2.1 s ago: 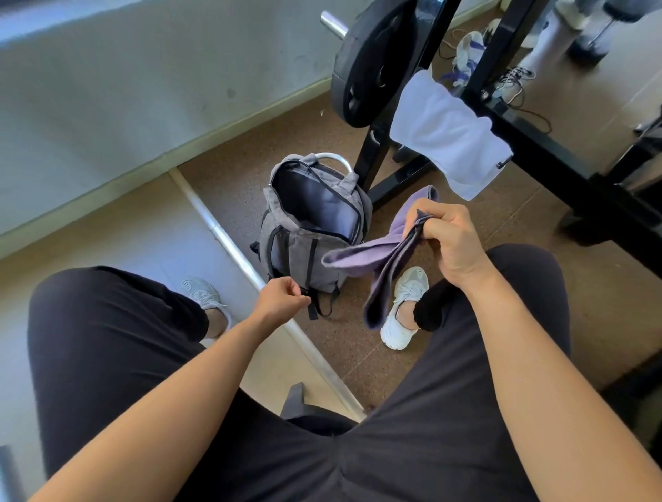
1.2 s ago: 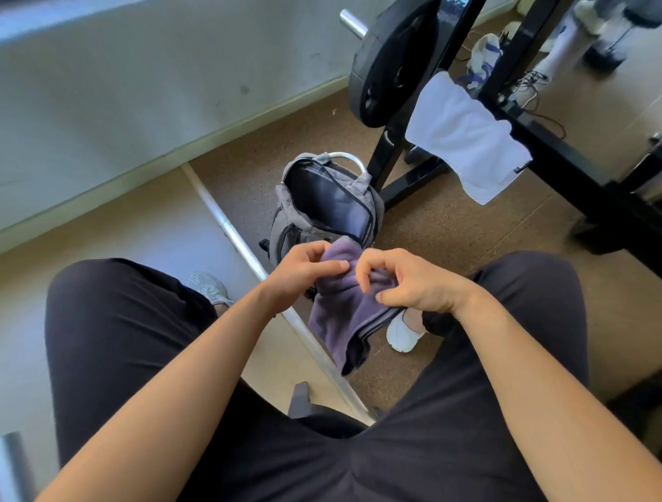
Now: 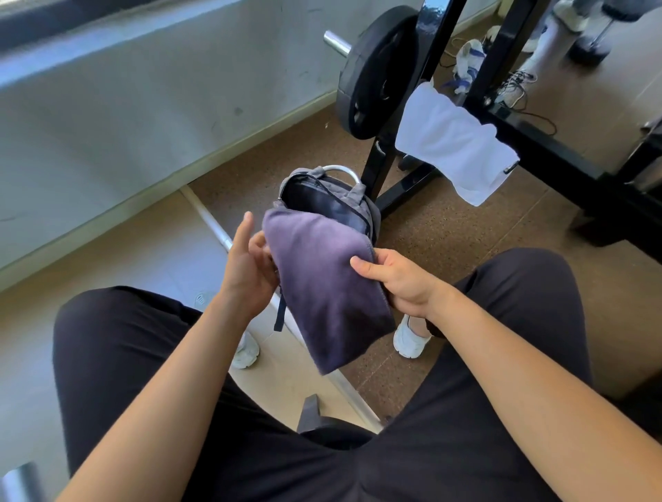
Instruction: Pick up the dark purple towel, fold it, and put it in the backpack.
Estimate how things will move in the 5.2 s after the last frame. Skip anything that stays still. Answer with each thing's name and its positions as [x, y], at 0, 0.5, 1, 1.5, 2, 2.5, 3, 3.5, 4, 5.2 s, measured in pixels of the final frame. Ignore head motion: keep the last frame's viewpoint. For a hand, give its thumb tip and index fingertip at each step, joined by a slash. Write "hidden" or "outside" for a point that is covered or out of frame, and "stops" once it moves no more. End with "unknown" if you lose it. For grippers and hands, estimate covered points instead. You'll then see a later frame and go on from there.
dark purple towel: [326, 285] [342, 277] [335, 275] [337, 283] [352, 273] [343, 257] [340, 247] [333, 265] [336, 270] [331, 211]
left hand: [256, 209]/[289, 234] [323, 261]/[323, 271] [313, 285]/[304, 237] [310, 264]/[316, 263] [332, 271]/[335, 277] [331, 278]/[324, 244] [311, 263]/[314, 227] [287, 264]/[294, 263] [327, 275]/[310, 250] [299, 224]/[312, 193]
right hand: [351, 261]/[337, 263] [363, 264]/[357, 256] [362, 283]/[362, 236] [362, 264]/[359, 262] [376, 234]/[363, 243] [364, 244]/[349, 253] [366, 254]/[354, 242] [379, 259]/[370, 259] [354, 282]/[365, 268] [350, 214]/[346, 204]

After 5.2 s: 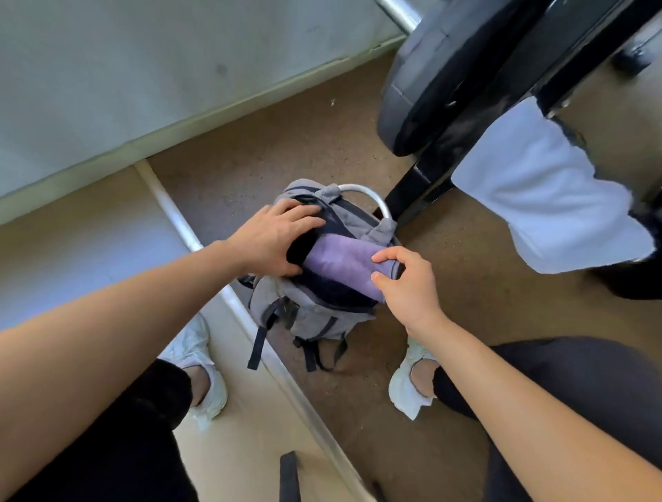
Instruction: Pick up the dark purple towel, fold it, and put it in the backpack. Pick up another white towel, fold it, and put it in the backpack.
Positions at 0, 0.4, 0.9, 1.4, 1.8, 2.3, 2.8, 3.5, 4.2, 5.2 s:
dark purple towel: [349, 263] [319, 274] [328, 269] [344, 279] stops
white towel: [548, 195] [548, 195] [548, 195] [548, 195] [548, 195] [561, 205] [581, 220] [379, 416] [366, 427] [466, 367]
left hand: [299, 273]/[321, 225] [290, 297]/[333, 217] [298, 293]/[335, 218] [334, 259]/[346, 233] [459, 238]/[471, 229] [587, 243]/[565, 232] [530, 272]/[484, 294] [398, 434]/[394, 389] [354, 445]/[358, 447] [419, 452]/[402, 416]
right hand: [376, 272]/[373, 258] [335, 288]/[333, 270] [340, 301]/[345, 276] [405, 296]/[400, 279] [597, 249]/[616, 268] [565, 257]/[565, 269] [506, 311]/[502, 303] [480, 381]/[492, 357] [421, 404]/[393, 406] outside/[587, 317]

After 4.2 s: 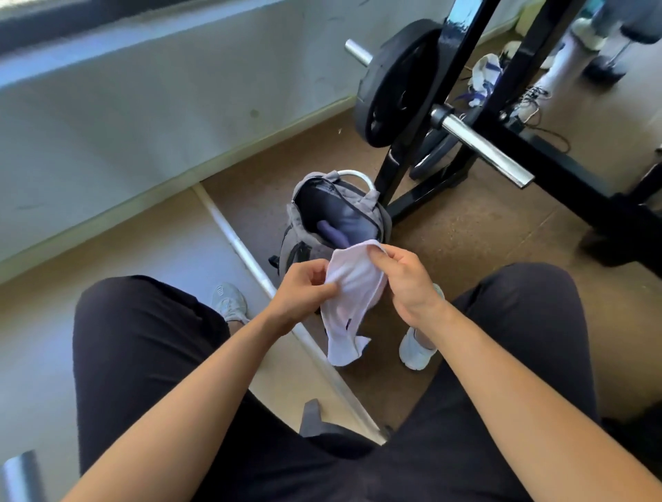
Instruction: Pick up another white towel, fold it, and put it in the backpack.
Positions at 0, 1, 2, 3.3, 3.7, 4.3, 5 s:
white towel: [350, 295] [409, 251] [363, 259] [372, 295] [396, 267] [359, 302] [348, 313]
left hand: [337, 290]/[339, 289] [383, 307]/[376, 298] [284, 247]/[287, 240] [339, 314]/[323, 311] [321, 295]/[307, 301] [341, 271]/[334, 278] [339, 266]/[345, 275]
right hand: [368, 248]/[356, 258] [470, 166]/[429, 172] [461, 224]/[455, 225] [385, 258]/[391, 268] [442, 228]/[439, 239] [398, 243]/[395, 249] [363, 280]/[353, 266]

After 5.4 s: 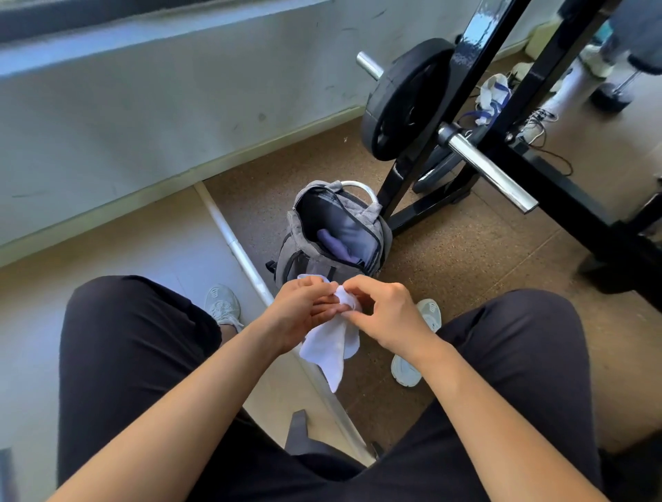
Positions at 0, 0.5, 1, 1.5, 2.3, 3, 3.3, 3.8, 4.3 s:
white towel: [331, 331] [348, 333] [323, 310] [309, 317] [283, 281] [308, 291] [328, 272] [336, 279] [342, 289]
left hand: [338, 289]/[330, 293] [355, 305]/[351, 300] [328, 259]/[328, 273] [322, 265]/[326, 276] [245, 215]/[253, 227] [248, 233]/[249, 241] [259, 241]/[263, 247] [261, 243]/[255, 251] [284, 253]/[273, 263]
right hand: [342, 311]/[341, 292] [354, 288]/[352, 287] [371, 292]/[361, 289] [318, 310]/[315, 292] [337, 320]/[339, 316] [391, 280]/[396, 265] [403, 277]/[407, 280] [417, 263]/[419, 261] [404, 259]/[405, 261]

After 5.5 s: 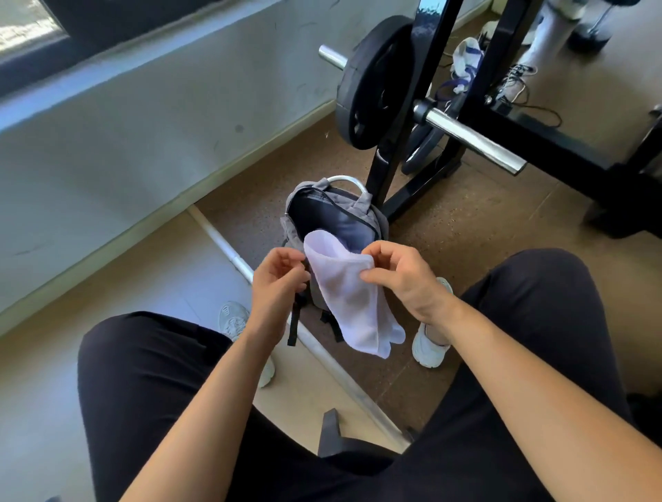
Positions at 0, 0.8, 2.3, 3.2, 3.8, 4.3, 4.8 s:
white towel: [350, 292] [333, 283] [348, 282] [329, 278] [326, 273] [328, 268] [343, 273]
left hand: [309, 278]/[308, 262] [306, 251]/[317, 247] [329, 304]/[324, 280] [316, 267]/[316, 267] [317, 266]/[330, 277] [316, 265]/[325, 269] [295, 247]/[335, 253]
right hand: [361, 275]/[358, 267] [356, 281]/[348, 284] [368, 259]/[372, 271] [363, 289]/[361, 291] [370, 265]/[371, 263] [383, 265]/[373, 267] [368, 251]/[353, 256]

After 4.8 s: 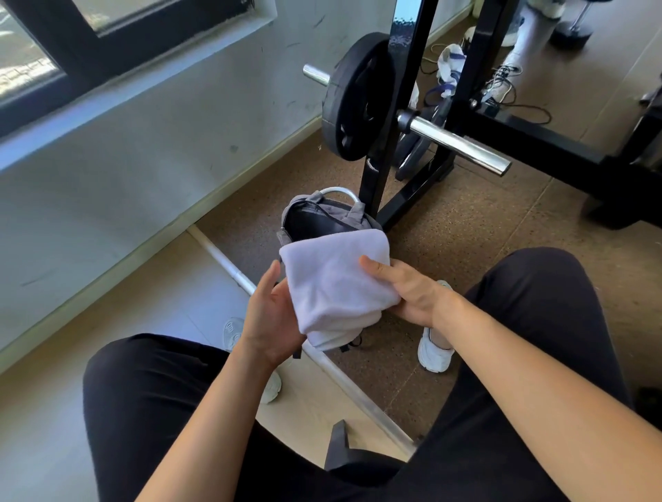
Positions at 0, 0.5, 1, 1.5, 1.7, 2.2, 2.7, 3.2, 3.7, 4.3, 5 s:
white towel: [337, 284] [347, 278] [346, 276] [338, 281] [338, 285] [343, 298] [347, 289] [333, 226] [319, 270] [321, 270] [317, 280]
left hand: [287, 262]/[328, 265] [328, 291]/[338, 296] [322, 289]/[323, 277] [319, 291]/[318, 262] [314, 294]/[318, 270] [327, 298]/[340, 293] [336, 290]/[323, 285] [298, 272]/[309, 270] [294, 278]/[301, 284] [293, 270]/[297, 280] [296, 283]/[297, 283]
right hand: [360, 261]/[347, 266] [361, 263]/[358, 252] [356, 282]/[354, 259] [361, 282]/[351, 262] [368, 273]/[349, 257] [381, 287]/[363, 294] [367, 294]/[364, 281] [349, 225]/[348, 219] [330, 278]/[325, 270] [336, 280]/[333, 269] [330, 281]/[316, 261]

